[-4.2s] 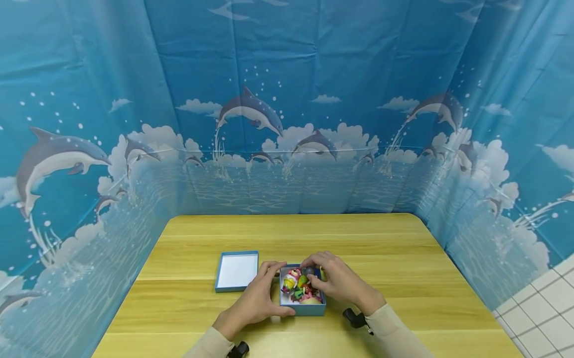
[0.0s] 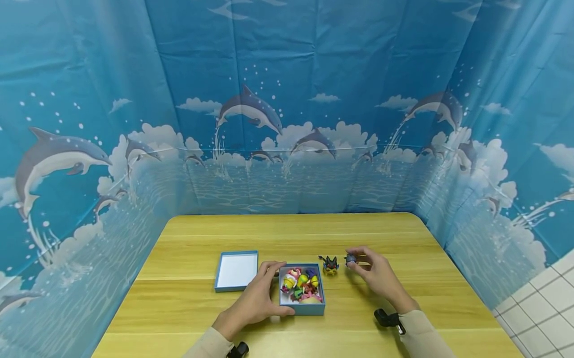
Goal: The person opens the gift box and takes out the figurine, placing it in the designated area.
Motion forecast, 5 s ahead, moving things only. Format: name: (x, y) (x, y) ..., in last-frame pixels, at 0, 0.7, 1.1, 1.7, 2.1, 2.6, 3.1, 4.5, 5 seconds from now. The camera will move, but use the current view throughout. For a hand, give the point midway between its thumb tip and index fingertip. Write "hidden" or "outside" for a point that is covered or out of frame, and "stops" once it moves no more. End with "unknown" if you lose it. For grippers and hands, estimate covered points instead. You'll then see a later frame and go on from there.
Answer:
right hand: (356, 257) (355, 264) (355, 264) (354, 262) (355, 259) (354, 254) (349, 252) (323, 265) (314, 272)

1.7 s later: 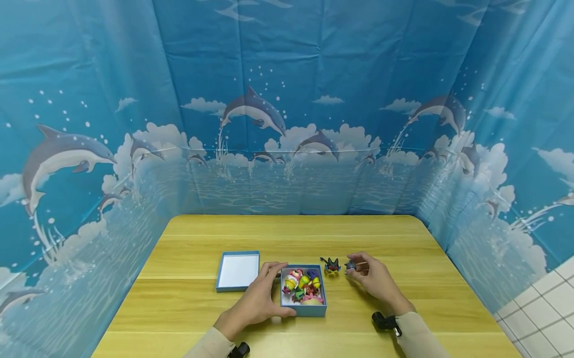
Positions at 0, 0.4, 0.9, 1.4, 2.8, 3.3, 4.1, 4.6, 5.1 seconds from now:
right hand: (356, 264) (357, 260) (356, 256) (351, 253) (325, 266) (316, 273) (309, 277) stops

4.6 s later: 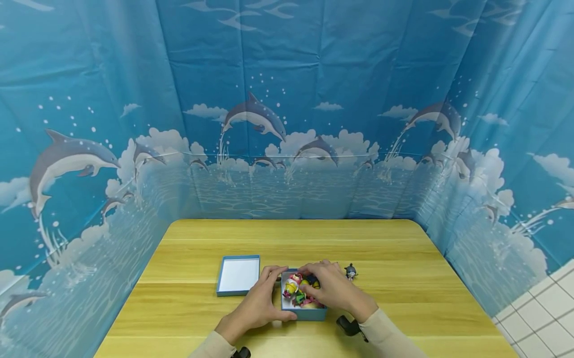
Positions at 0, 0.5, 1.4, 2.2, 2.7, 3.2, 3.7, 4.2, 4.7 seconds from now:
right hand: (307, 281) (306, 283) (305, 284) (302, 282) (299, 285) (295, 290) (299, 296) stops

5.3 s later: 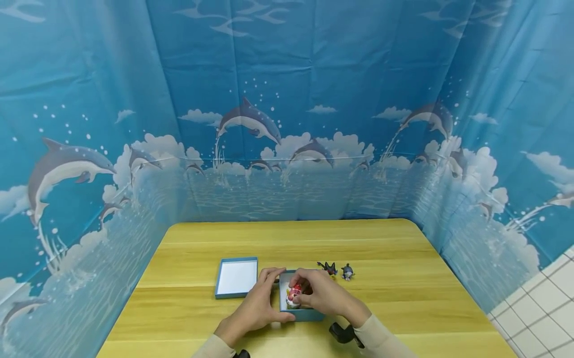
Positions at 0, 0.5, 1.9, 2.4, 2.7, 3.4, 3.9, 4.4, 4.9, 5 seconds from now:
pink, white and yellow figurine: (294, 294) (300, 289) (334, 269) (345, 267) (351, 267) (364, 265) (367, 265) stops
right hand: (300, 295) (305, 286) (339, 268) (350, 263) (356, 262) (368, 261) (372, 262) stops

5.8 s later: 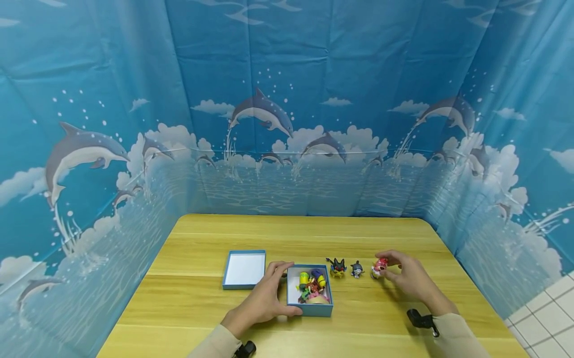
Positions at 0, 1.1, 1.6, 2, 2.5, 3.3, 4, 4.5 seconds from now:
right hand: (386, 264) (379, 258) (364, 260) (352, 265) (334, 276) (319, 285) (320, 290) (320, 290)

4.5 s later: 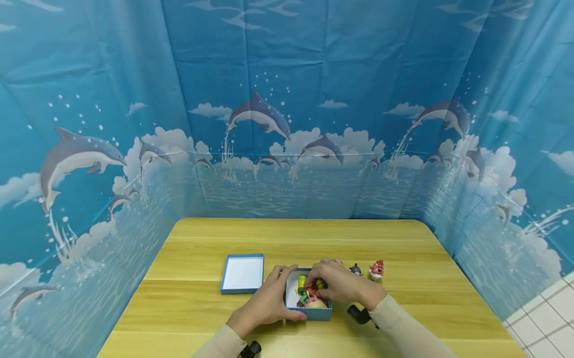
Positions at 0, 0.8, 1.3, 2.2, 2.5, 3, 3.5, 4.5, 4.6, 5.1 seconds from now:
green and red figurine: (308, 294) (306, 292) (306, 291) (309, 284) (311, 282) (318, 277) (328, 279) (343, 276) (345, 277) (357, 275)
right hand: (319, 292) (316, 289) (317, 287) (320, 280) (322, 279) (327, 278) (335, 278) (349, 277) (350, 275) (360, 270)

